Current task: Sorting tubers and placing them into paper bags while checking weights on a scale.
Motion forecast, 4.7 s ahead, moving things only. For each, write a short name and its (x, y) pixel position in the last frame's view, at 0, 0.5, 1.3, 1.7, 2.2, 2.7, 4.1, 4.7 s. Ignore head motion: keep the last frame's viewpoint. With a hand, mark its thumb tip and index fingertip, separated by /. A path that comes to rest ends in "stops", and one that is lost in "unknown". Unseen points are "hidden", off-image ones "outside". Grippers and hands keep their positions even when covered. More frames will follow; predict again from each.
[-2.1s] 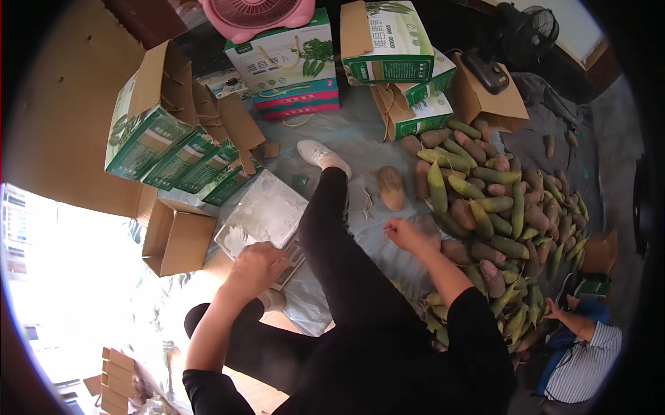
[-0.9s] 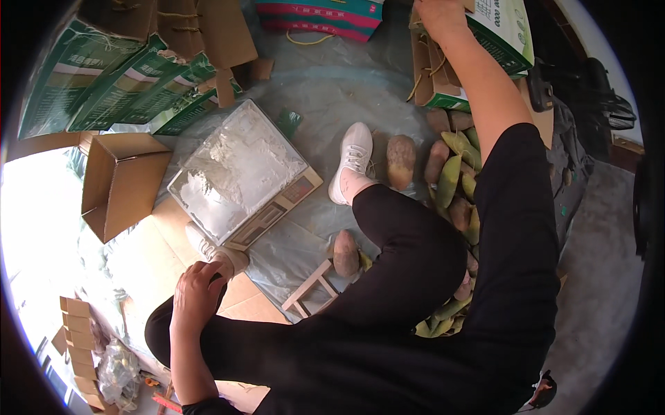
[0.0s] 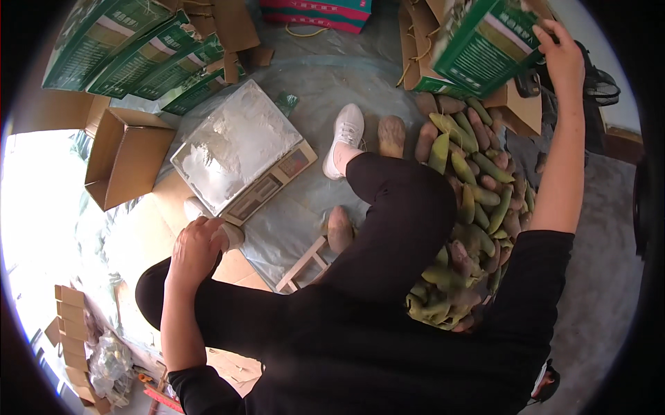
green printed cardboard bag with yellow handles: (486, 44) (401, 60) (210, 184) (218, 178) (232, 181) (234, 165) (210, 193) (211, 198)
green tuber with yellowish tip: hidden hidden hidden hidden hidden hidden (437, 122) (211, 141)
left hand: (219, 240)/(221, 223) (218, 245)/(218, 228) (135, 233)/(125, 214) (164, 221)/(146, 198) (183, 223)/(169, 197) (199, 214)/(190, 180) (214, 213)/(206, 204) (218, 216)/(209, 209)
right hand: (538, 30)/(542, 22) outside (178, 268)/(161, 257) (233, 257)/(219, 243) (428, 191)/(428, 186) (401, 196)/(407, 190) (452, 147)/(474, 128) (215, 158)/(220, 124)

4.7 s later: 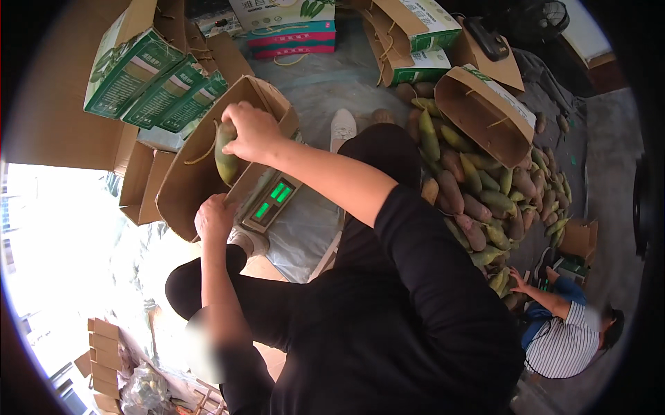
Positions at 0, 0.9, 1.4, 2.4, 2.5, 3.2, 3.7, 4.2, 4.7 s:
green printed cardboard bag with yellow handles: (223, 161) (235, 158) (230, 156) (227, 156) (223, 160) (231, 159) (231, 152) (247, 133) (226, 157)
green tuber with yellowish tip: (226, 150) (267, 134) (274, 131) stops
dark green tuber: hidden hidden (425, 225) (345, 63) (255, 84) (203, 196) stops
tapered light green tuber: hidden (397, 207) (397, 207) (397, 207) (397, 207) (397, 207) (399, 209) (381, 165) (319, 49)
left hand: (236, 205)/(229, 202) (232, 202)/(225, 196) (233, 204)/(225, 200) (235, 202)/(232, 195) (232, 204)/(230, 198) (229, 203)/(220, 196) (232, 203)/(225, 200) (251, 183)/(246, 179) (237, 201)/(237, 199)
right hand: (228, 146)/(229, 122) (397, 192)/(400, 186) (420, 246)/(417, 232) (362, 83)/(363, 46) (247, 90)/(244, 56) (401, 147)/(401, 136) (389, 206)/(394, 189) (415, 188)/(416, 182) (332, 72)/(330, 38)

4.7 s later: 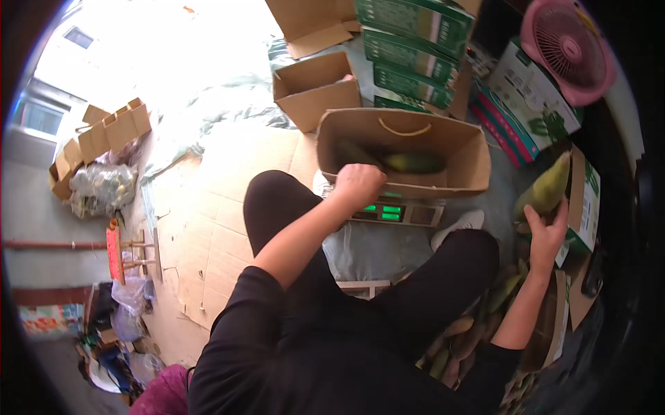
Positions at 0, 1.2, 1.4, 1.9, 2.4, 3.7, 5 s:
tapered light green tuber: (544, 189) (399, 172) stops
green tuber with long root: hidden hidden hidden hidden (558, 187) (422, 167) (422, 167)
right hand: (531, 206)/(550, 185) (445, 303)/(454, 293) (447, 308)/(457, 299) (451, 304)/(464, 296) (554, 194)/(571, 175) (420, 279)/(421, 271) (490, 296)/(500, 300)

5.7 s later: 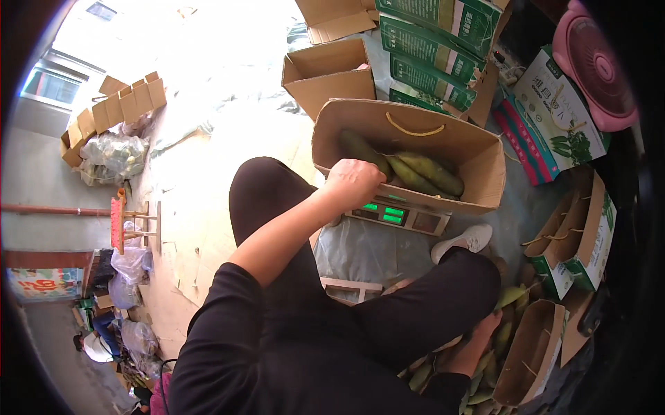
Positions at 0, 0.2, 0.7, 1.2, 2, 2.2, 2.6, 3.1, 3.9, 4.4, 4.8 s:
long yellow-green tuber: (506, 299) (530, 266) (436, 155) (434, 176) stops
tan oval tuber: hidden hidden hidden hidden hidden (467, 331) (542, 261) (404, 158) stops
large reddish-brown tuber: hidden hidden hidden hidden hidden hidden hidden hidden hidden (443, 358) (508, 296)
right hand: (487, 303)/(494, 304) (510, 279)/(526, 268) (485, 186)/(495, 149) (449, 334)/(461, 327) (461, 324)/(465, 322) (467, 319)/(471, 316) (545, 272)/(566, 265) (519, 218)/(530, 203) (453, 343)/(463, 356) (446, 351)/(446, 349) (491, 311)/(507, 302)

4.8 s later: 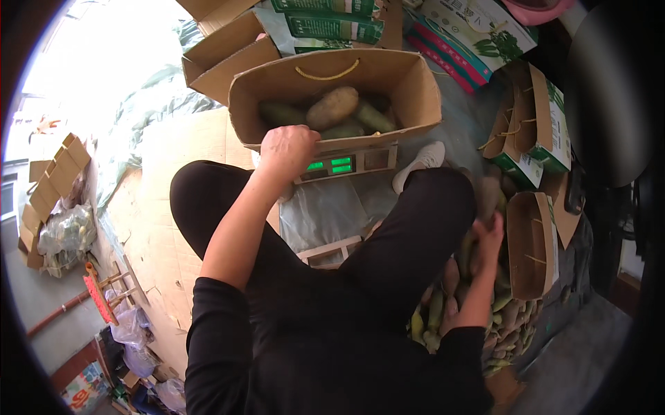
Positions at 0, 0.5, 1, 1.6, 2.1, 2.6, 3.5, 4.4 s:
green printed cardboard bag with yellow handles: (335, 101) (334, 101) (332, 105) (329, 100) (336, 107) (336, 107) (338, 103) (312, 88)
large reddish-brown tuber: (487, 202) (450, 86) (388, 68) (369, 87) (369, 125) stops
left hand: (314, 148)/(311, 144) (315, 147)/(313, 139) (314, 148)/(310, 142) (315, 150)/(311, 141) (316, 134)/(316, 108) (218, 96)/(209, 79) (228, 101)/(215, 88) (210, 103)/(200, 89)
right hand: (476, 221)/(488, 208) (462, 129)/(475, 90) (419, 104)/(422, 59) (405, 101)/(392, 63) (452, 95)/(458, 79) (460, 96)/(464, 84) (537, 138)/(539, 126) (421, 282)/(426, 277)

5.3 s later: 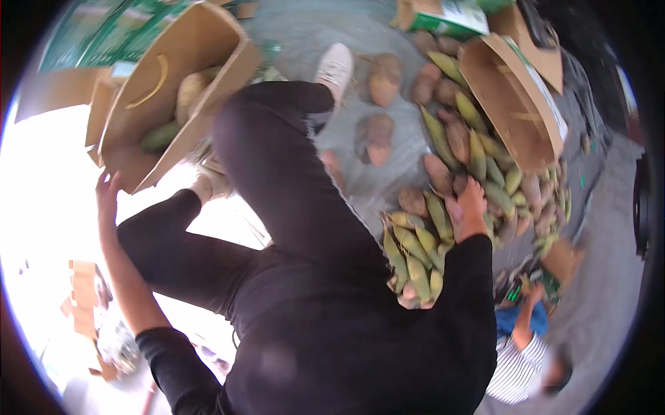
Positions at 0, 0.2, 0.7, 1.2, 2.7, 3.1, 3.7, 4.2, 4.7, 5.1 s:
green printed cardboard bag with yellow handles: (177, 99) (180, 101) (178, 98) (179, 99) (189, 88) (197, 83) (201, 81) (167, 108) (142, 252) (220, 301)
dark brown tuber: (462, 185) (461, 184) (451, 120) outside (221, 50) (221, 50) (221, 50) (221, 50) (221, 50) hidden
left hand: (117, 172)/(110, 167) (121, 174)/(111, 170) (127, 173)/(117, 162) (130, 175)/(119, 162) (130, 160)/(121, 154) (138, 156)/(128, 152) (144, 164)/(151, 167) (129, 187)/(134, 187) (164, 306)/(168, 304) (234, 336)/(236, 340)
right hand: (465, 193)/(470, 177) (467, 192)/(469, 176) (443, 134)/(460, 110) (192, 17)/outside (243, 4)/outside (252, 9)/outside (248, 17)/(269, 7) (192, 43)/(210, 31) (128, 193)/(132, 183) (192, 266)/(193, 256)

